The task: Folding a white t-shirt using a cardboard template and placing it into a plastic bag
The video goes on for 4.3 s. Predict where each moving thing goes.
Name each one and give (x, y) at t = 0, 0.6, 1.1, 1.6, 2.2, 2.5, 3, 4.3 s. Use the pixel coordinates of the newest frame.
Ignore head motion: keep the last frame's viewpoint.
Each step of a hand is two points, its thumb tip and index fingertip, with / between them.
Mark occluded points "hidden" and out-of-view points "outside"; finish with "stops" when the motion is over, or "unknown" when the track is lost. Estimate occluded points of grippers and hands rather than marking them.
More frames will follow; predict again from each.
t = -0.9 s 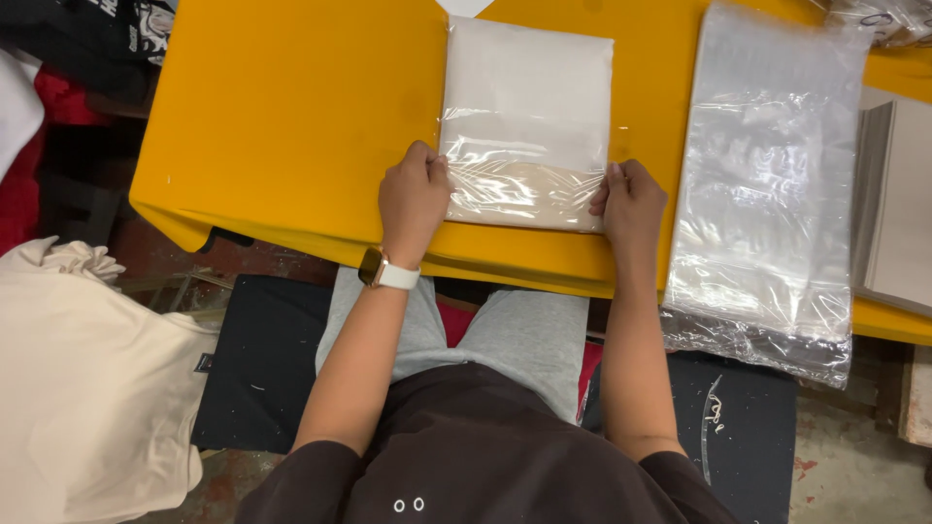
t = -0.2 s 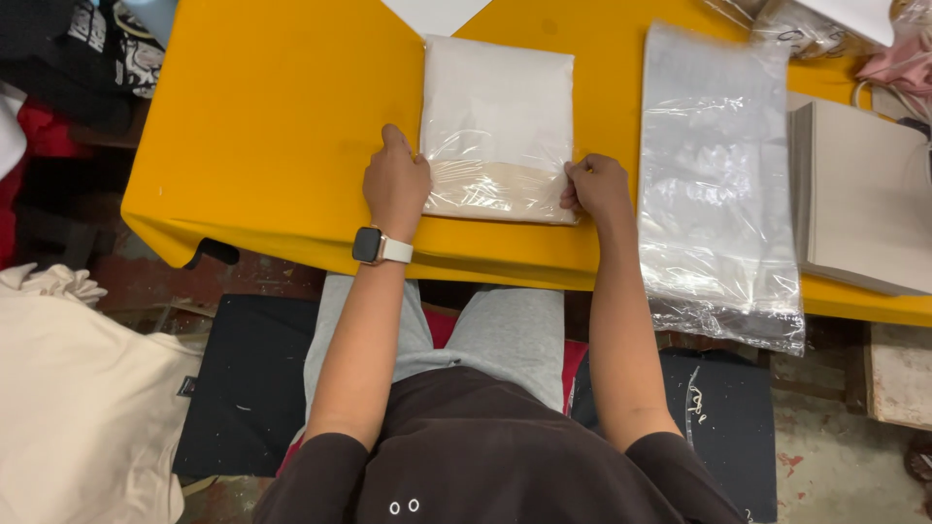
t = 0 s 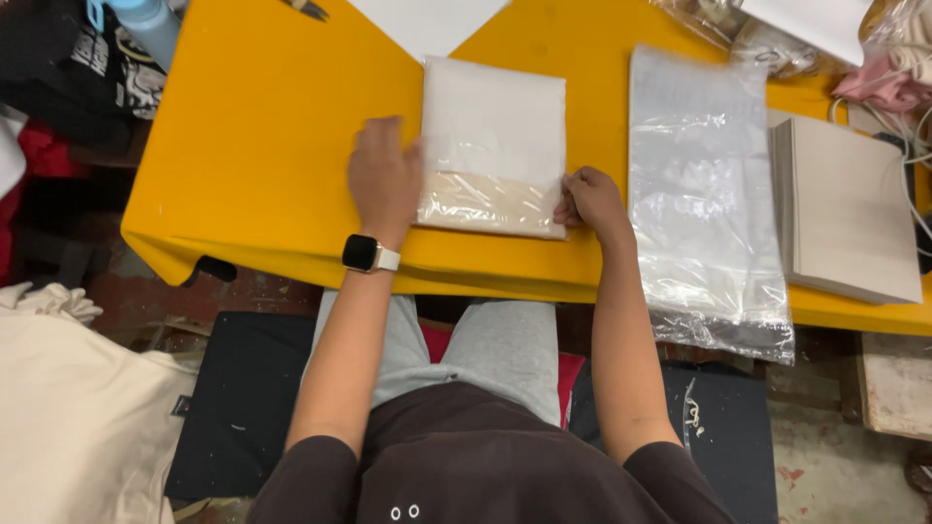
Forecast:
left hand: (420, 148)/(406, 123) (482, 189)/(468, 121) (485, 194)/(488, 117) (473, 106)/(461, 67) (483, 187)/(462, 141) (472, 189)/(453, 142) (457, 156)/(432, 111) (444, 90)/(419, 76)
right hand: (563, 177)/(560, 192) (534, 218)/(541, 207) (495, 137)/(490, 97) (527, 106)/(532, 68) (567, 167)/(572, 187) (577, 169)/(592, 184) (522, 156)/(544, 121) (547, 116)/(555, 123)

